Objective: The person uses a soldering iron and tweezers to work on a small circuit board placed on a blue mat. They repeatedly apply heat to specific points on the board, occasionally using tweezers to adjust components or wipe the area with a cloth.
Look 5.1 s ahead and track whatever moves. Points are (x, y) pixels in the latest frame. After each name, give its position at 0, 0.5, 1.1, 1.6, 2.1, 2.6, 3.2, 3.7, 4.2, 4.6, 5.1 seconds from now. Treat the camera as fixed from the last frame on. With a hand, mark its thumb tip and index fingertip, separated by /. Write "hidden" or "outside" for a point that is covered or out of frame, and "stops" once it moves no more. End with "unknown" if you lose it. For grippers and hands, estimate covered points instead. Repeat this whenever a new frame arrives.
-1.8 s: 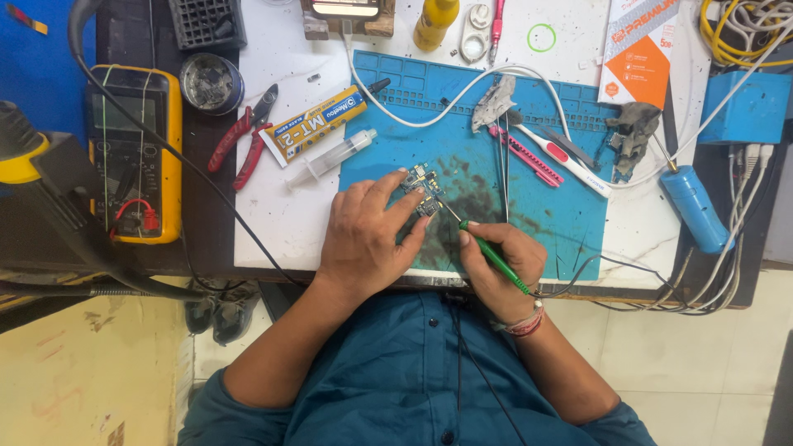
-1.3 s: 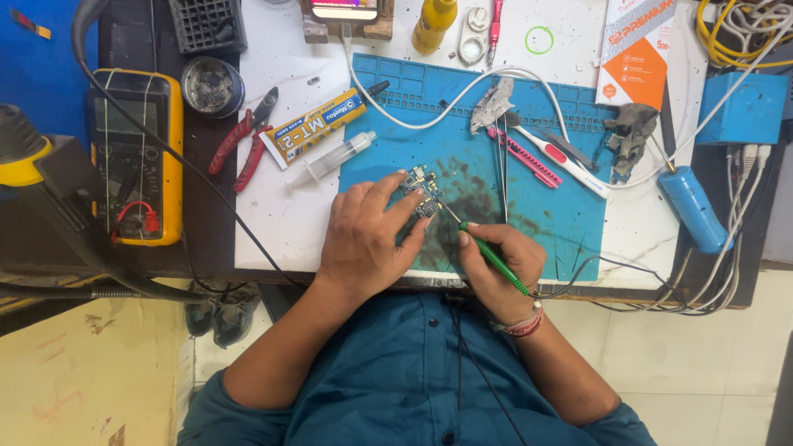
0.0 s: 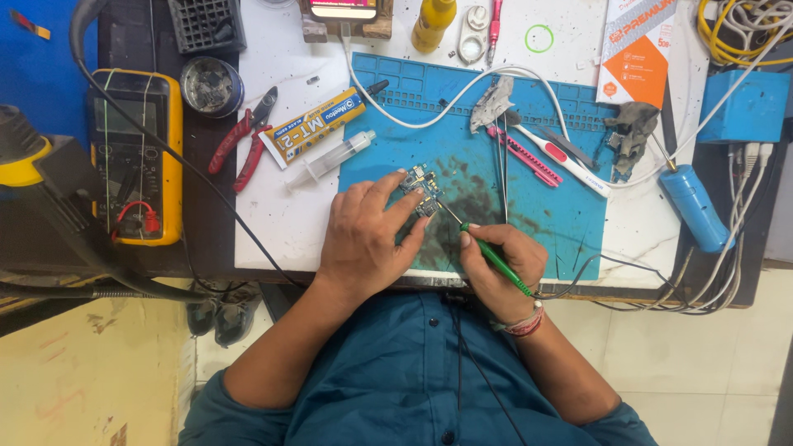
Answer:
green-handled soldering iron: (488, 251) (489, 252) (487, 253) (487, 253) (487, 251) (538, 275) outside outside hidden hidden hidden
right hand: (466, 234)/(474, 230) (467, 235)/(475, 231) (466, 234)/(476, 231) (466, 234)/(474, 230) (466, 233)/(474, 229) (503, 250)/(505, 246) outside outside outside (650, 104)/(660, 93) (96, 1)/outside

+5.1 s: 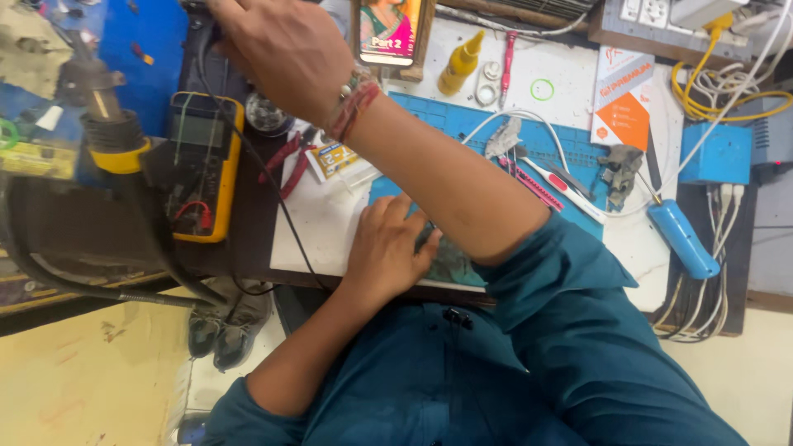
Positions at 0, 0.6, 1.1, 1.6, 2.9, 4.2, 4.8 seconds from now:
dark grey soldering iron: (201, 21) (340, 67) (657, 183) (502, 265) (488, 265) stops
left hand: (436, 238)/(430, 213) (433, 233)/(426, 202) (453, 390)/(479, 373) (430, 242)/(428, 220) (433, 240)/(436, 215) stops
right hand: (218, 40)/outside (338, 59)/(346, 54) (661, 233)/(666, 204) (481, 251)/(490, 238) (465, 247)/(473, 241) stops

